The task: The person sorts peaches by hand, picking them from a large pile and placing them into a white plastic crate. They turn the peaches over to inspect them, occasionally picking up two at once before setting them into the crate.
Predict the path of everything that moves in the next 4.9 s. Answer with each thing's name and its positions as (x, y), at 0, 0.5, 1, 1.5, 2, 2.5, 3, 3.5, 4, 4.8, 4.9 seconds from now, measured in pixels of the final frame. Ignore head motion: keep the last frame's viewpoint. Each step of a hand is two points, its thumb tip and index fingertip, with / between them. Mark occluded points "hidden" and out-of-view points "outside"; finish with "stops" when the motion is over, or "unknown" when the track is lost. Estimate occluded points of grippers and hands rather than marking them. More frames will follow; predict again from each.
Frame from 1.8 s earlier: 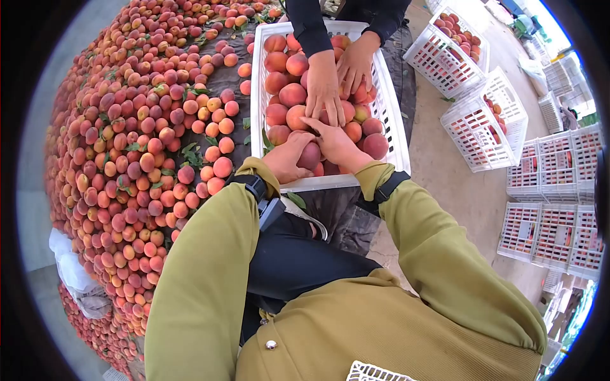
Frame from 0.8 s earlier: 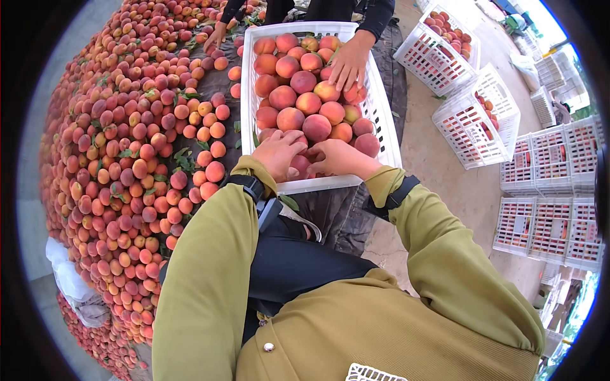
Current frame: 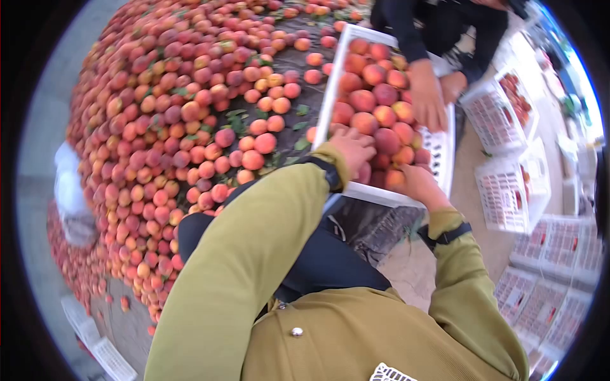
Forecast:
large pink peach: hidden hidden (161, 214) (166, 160) (339, 115) (481, 207) hidden hidden hidden hidden hidden
pink and yellow peach: hidden hidden hidden hidden hidden hidden (373, 180) (384, 163) stops
left hand: (352, 173)/(370, 153) (213, 109)/(216, 88) (171, 209)/(156, 206) (155, 167)/(161, 151) (252, 79)/(244, 66) (268, 27)/(270, 14) (372, 205)/(376, 148) (168, 185)/(162, 170) (173, 254)/(168, 249) (185, 241)/(174, 227) (188, 234)/(176, 221)
right hand: (395, 186)/(401, 172) (382, 165)/(383, 153) (303, 143)/(301, 135) (168, 174)/(166, 149) (345, 115)/(324, 115) (502, 201)/(485, 197) (412, 206)/(400, 157) (377, 174)/(394, 155) (383, 177)/(396, 159) (403, 160)/(414, 139) (422, 160)/(434, 146)

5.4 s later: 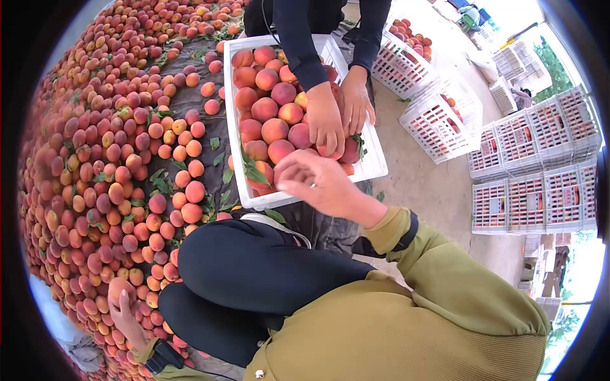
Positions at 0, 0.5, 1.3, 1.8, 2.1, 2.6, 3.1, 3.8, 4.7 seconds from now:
orange-red peach: (121, 292) (359, 144) (350, 163) stops
left hand: (124, 292)/(121, 287) (160, 263)/(149, 242) (135, 303)/(134, 294) (138, 316)/(135, 308) (143, 319)/(140, 313) (147, 310)/(146, 305) (140, 323)/(139, 319) (139, 323)/(137, 318) (144, 338)/(141, 332)
right hand: (285, 188)/(282, 168) (345, 151)/(347, 136) (359, 170)/(356, 153) (367, 164)/(361, 149) (358, 148)/(348, 141) (359, 147)/(354, 133) (345, 133)/(338, 114) (342, 133)/(331, 116) (370, 114)/(369, 100)

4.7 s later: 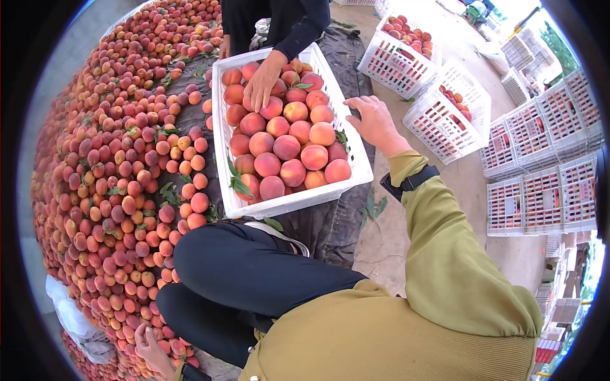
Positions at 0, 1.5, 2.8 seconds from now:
left hand: (143, 329)/(142, 324) (178, 340)/(168, 326) (302, 209)/(304, 190)
right hand: (350, 119)/(348, 104) (354, 148)/(363, 141) (351, 156)/(359, 153)

